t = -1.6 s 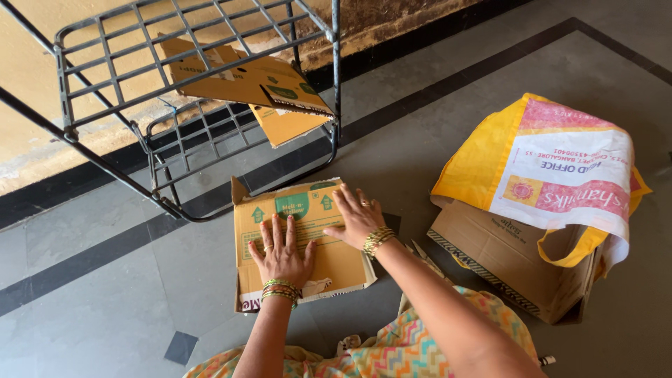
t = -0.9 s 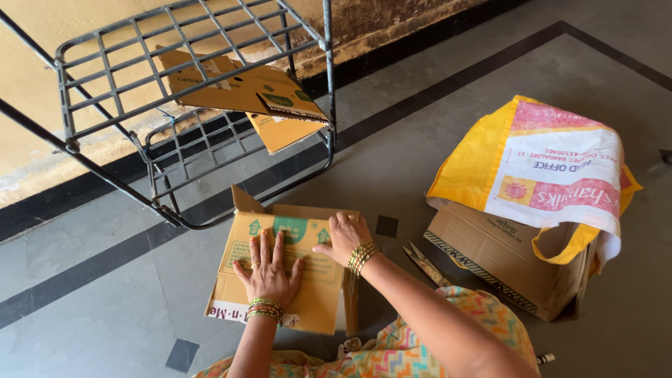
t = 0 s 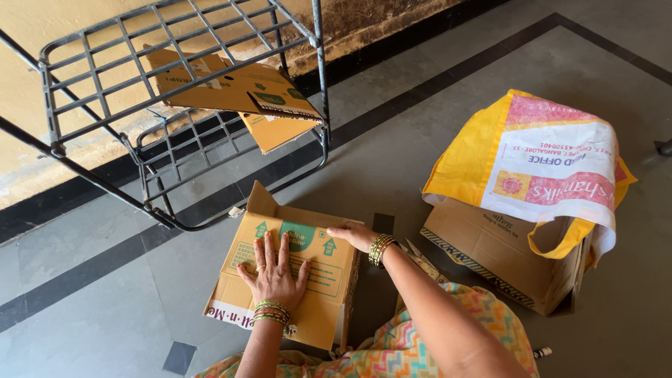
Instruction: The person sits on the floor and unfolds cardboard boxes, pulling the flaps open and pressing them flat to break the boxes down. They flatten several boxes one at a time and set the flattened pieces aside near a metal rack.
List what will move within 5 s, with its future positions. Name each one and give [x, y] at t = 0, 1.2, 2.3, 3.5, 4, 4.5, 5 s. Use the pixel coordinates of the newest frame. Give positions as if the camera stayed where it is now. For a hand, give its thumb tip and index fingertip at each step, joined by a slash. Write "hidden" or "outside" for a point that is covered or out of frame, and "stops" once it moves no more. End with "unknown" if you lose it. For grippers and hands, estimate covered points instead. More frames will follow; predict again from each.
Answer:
brown cardboard box with green print: [286, 268] [284, 264] [275, 231] [283, 252] [278, 257] [285, 255] [285, 251]
left hand: [309, 261]/[283, 233] [295, 261]/[272, 233] [280, 283]/[246, 269] [217, 279]/[214, 260] [217, 282]/[203, 255] stops
right hand: [328, 232]/[332, 233] [331, 266]/[322, 238] [326, 280]/[312, 268] [348, 309]/[349, 297] [347, 276]/[328, 272] [297, 285]/[316, 282] [317, 265]/[332, 269]

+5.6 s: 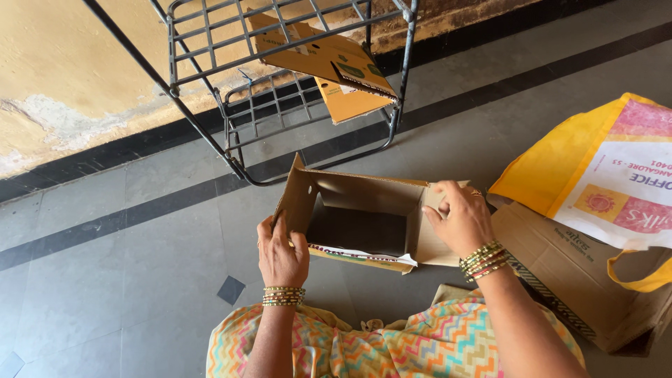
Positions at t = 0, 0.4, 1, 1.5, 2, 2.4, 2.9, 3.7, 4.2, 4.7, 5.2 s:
brown cardboard box with green print: [362, 218] [365, 219] [367, 228] [355, 211] [345, 215] [354, 222] [357, 227] [371, 242] [364, 244] [365, 238] [363, 232]
left hand: [292, 233]/[282, 211] [293, 234]/[283, 212] [294, 249]/[285, 224] [311, 280]/[297, 266] [310, 278]/[298, 278] [317, 281]/[311, 290] [282, 285]/[275, 288] [311, 281]/[286, 267] [305, 281]/[282, 271] [283, 264]/[293, 265] [323, 263]/[320, 265]
right hand: [426, 210]/[436, 192] [417, 223]/[431, 168] [434, 202]/[426, 188] [417, 213]/[399, 197] [409, 227]/[393, 207] [418, 236]/[402, 218] [408, 246]/[390, 224] [395, 261]/[390, 255] [399, 289]/[377, 250] [399, 306]/[378, 246] [403, 301]/[375, 245]

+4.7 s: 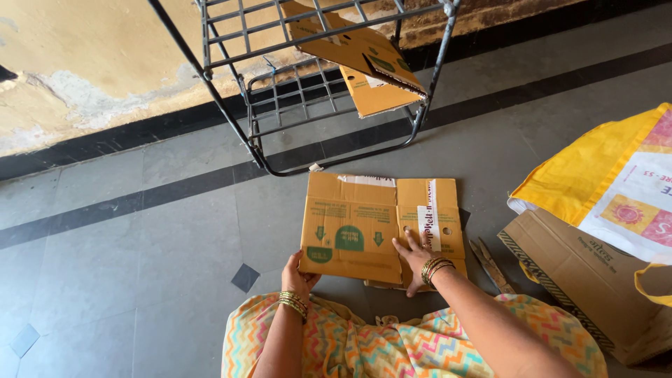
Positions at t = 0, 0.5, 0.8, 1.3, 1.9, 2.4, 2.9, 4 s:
brown cardboard box with green print: [382, 231] [379, 225] [379, 223] [377, 227] [367, 224] [350, 206] [328, 183] [334, 168]
left hand: [300, 252]/[309, 254] [338, 253]/[335, 256] [346, 250]/[346, 257] [346, 253]/[349, 255] [333, 254]/[337, 259] [322, 255]/[329, 259] [309, 243]/[316, 239] [323, 214]/[330, 213]
right hand: [413, 299]/[394, 240] [417, 295]/[391, 239] [415, 295]/[390, 238] [398, 260]/[405, 220] [436, 240]/[443, 225] [440, 220]/[441, 192] [429, 194]/[433, 166] [436, 182]/[440, 159]

